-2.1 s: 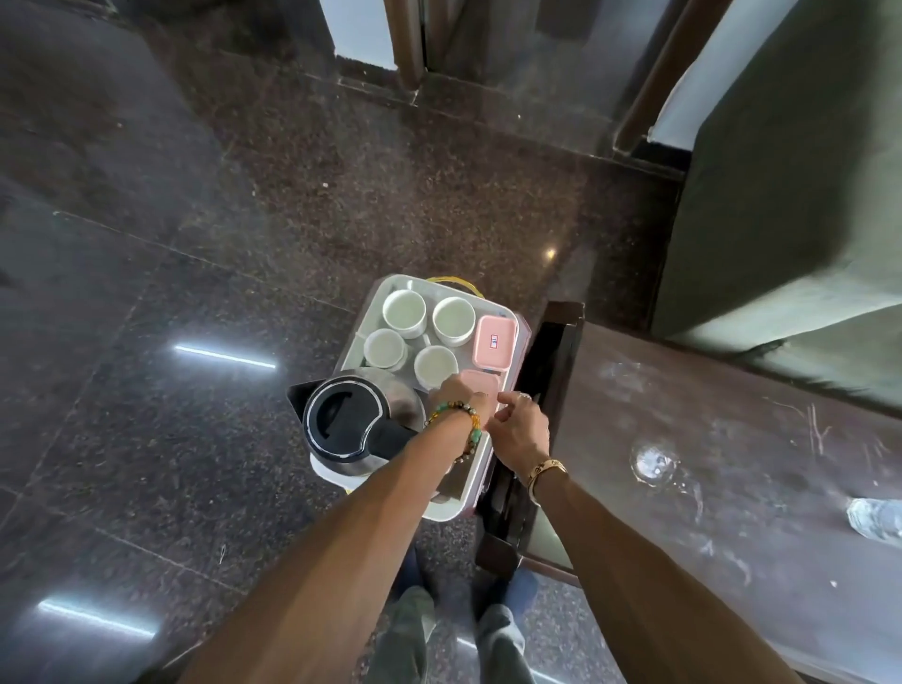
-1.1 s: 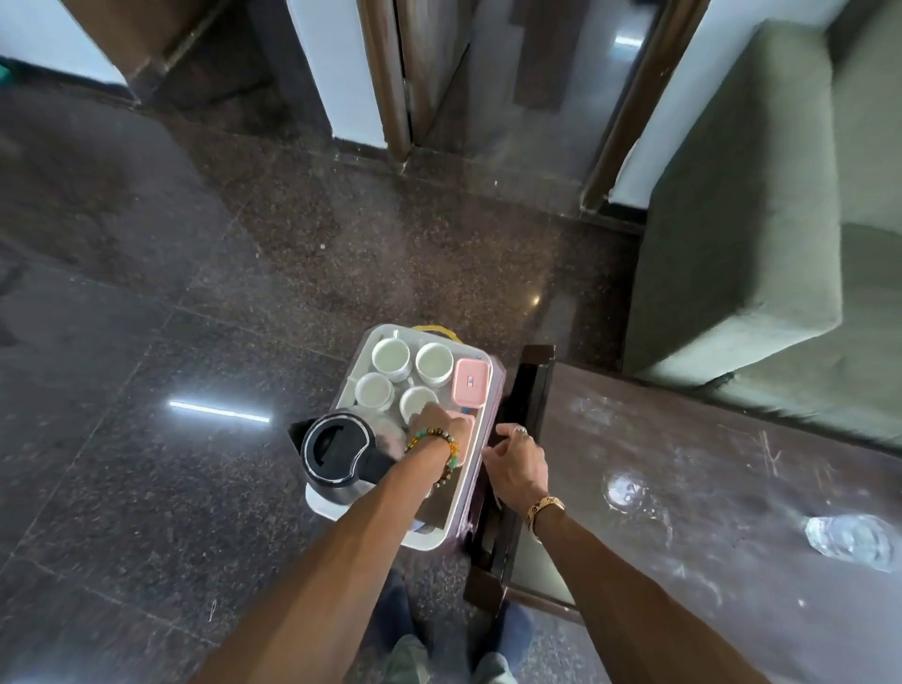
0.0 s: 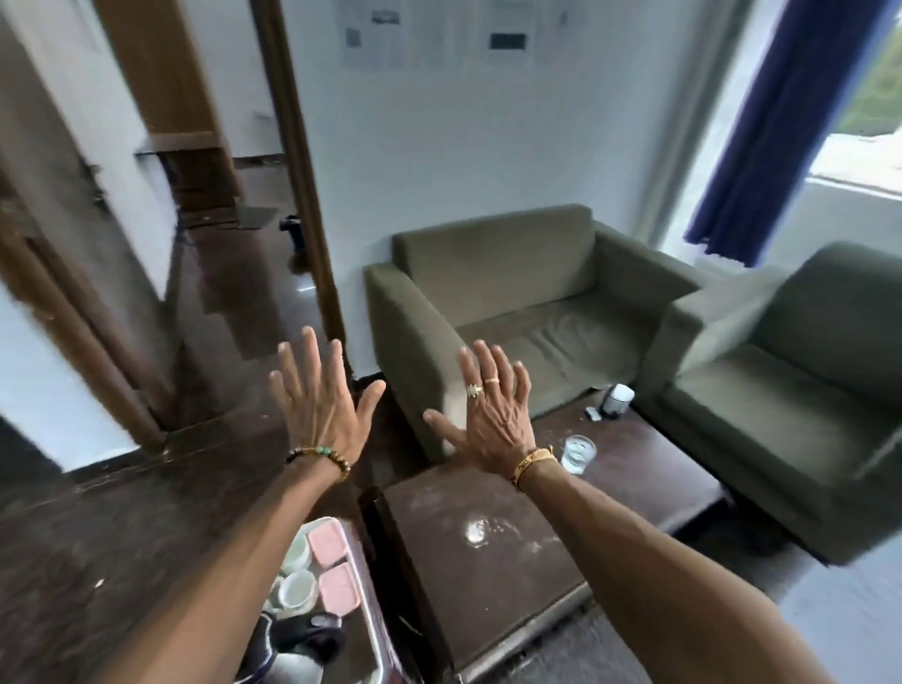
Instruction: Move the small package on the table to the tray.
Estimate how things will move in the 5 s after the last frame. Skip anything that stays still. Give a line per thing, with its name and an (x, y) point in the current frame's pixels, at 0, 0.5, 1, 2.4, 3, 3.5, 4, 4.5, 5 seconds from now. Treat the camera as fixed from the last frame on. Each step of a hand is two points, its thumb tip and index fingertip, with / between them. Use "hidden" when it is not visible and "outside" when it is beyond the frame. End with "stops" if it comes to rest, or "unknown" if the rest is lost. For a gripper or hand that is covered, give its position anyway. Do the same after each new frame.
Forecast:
left hand: (377, 384)/(334, 350) (652, 388)/(612, 332) outside/(894, 409) outside outside (819, 320)/(790, 290) (730, 315)/(698, 292) (671, 322)/(640, 304) (633, 352)/(604, 341)
right hand: (430, 412)/(464, 352) (764, 436)/(835, 386) outside outside outside (865, 333)/(889, 306) (759, 315)/(761, 284) (696, 316)/(693, 286) (646, 348)/(637, 324)

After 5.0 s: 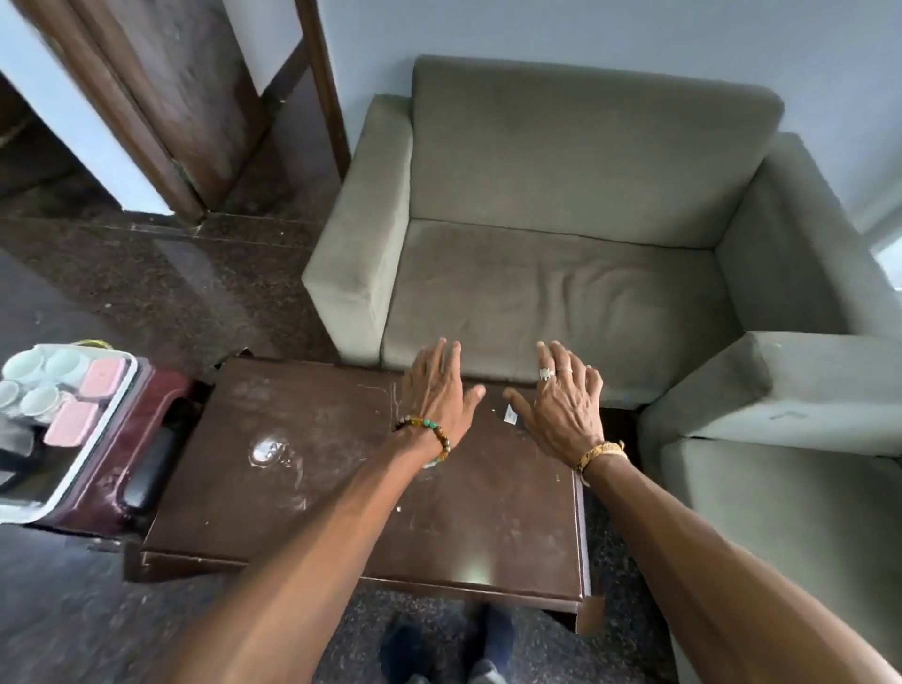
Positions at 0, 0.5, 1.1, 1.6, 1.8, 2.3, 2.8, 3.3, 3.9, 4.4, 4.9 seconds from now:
small white package: (510, 415) (510, 415) (510, 415) (509, 411) (506, 414) (502, 391) (495, 326) (349, 464) (58, 597) outside outside
left hand: (478, 384)/(452, 341) (484, 407)/(483, 403) (496, 408)/(502, 407) (500, 402)/(506, 405) (498, 408)/(503, 409) (489, 384)/(497, 376) (479, 330)/(484, 307) (337, 511)/(335, 448) (9, 630)/(20, 585) outside outside
right hand: (507, 391)/(543, 344) (510, 400)/(520, 381) (508, 422)/(513, 420) (505, 408)/(511, 413) (507, 421)/(506, 415) (512, 391)/(508, 382) (508, 326)/(495, 306) (367, 459)/(353, 428) (70, 588)/(55, 555) outside outside

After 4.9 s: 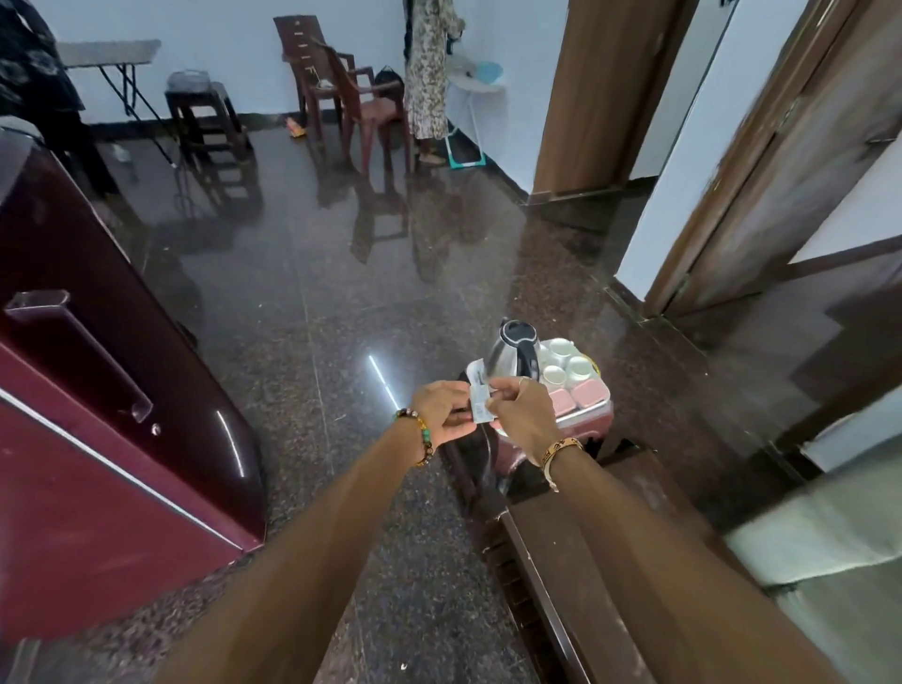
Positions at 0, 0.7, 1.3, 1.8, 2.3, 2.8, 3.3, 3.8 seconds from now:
small white package: (481, 403) (435, 301) (469, 255) (569, 286) (627, 326) (596, 369) (593, 387) (592, 385)
left hand: (470, 405)/(475, 394) (426, 296)/(427, 293) (462, 253)/(464, 246) (566, 279)/(570, 273) (624, 319)/(632, 313) (592, 367)/(600, 367) (586, 383)/(590, 389) (584, 383)/(585, 390)
right hand: (492, 406)/(489, 385) (444, 307)/(439, 293) (475, 266)/(473, 254) (571, 297)/(578, 288) (626, 339)/(634, 332) (594, 378)/(593, 372) (589, 389)/(596, 386) (587, 391)/(587, 387)

